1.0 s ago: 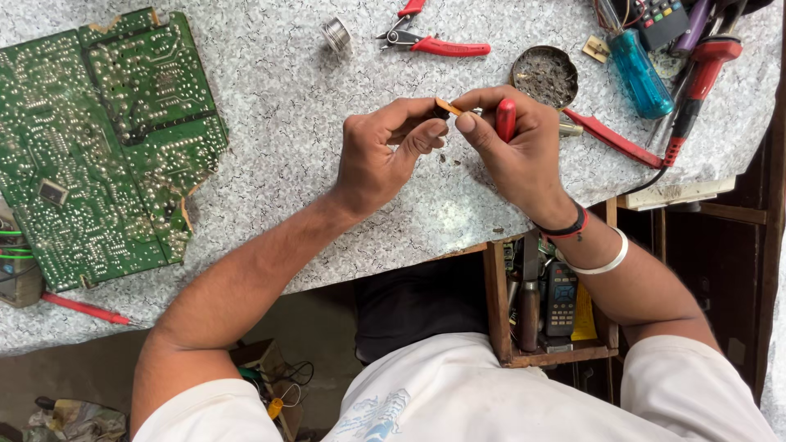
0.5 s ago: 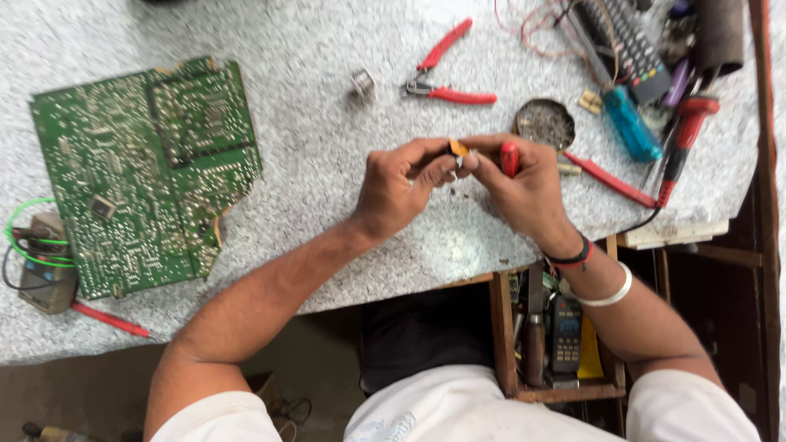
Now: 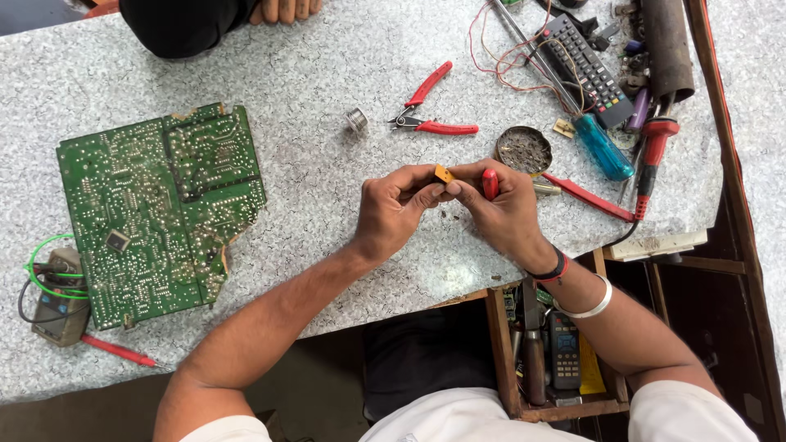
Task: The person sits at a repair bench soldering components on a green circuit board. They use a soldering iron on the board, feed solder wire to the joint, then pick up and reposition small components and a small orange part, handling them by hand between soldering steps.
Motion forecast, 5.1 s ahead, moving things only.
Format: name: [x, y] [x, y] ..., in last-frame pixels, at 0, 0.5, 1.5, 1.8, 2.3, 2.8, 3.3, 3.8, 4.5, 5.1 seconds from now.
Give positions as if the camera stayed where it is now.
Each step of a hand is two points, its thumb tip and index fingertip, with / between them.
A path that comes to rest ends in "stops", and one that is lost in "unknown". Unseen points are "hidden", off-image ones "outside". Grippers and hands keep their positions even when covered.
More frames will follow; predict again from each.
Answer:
small orange board with black component: [442, 176] [449, 167] [450, 170] [450, 169] [454, 182] [450, 193] [451, 194] [452, 197] [453, 198] [437, 175]
red-handled screwdriver: [490, 184] [495, 169] [494, 168] [495, 172] [506, 196] [498, 214] [500, 215] [503, 218] [503, 219] [527, 182]
left hand: [442, 187]/[445, 169] [445, 189]/[443, 170] [442, 189]/[443, 185] [441, 185]/[443, 184] [450, 196]/[452, 176] [445, 199]/[451, 178] [449, 201]/[452, 181] [450, 202]/[455, 182] [450, 206]/[455, 184] [433, 175]/[440, 167]
right hand: [451, 185]/[449, 175] [467, 169]/[459, 180] [470, 168]/[461, 179] [464, 174]/[454, 170] [457, 195]/[465, 170] [450, 203]/[457, 177] [450, 206]/[457, 178] [452, 208]/[460, 178] [451, 211]/[459, 181] [477, 178]/[478, 155]

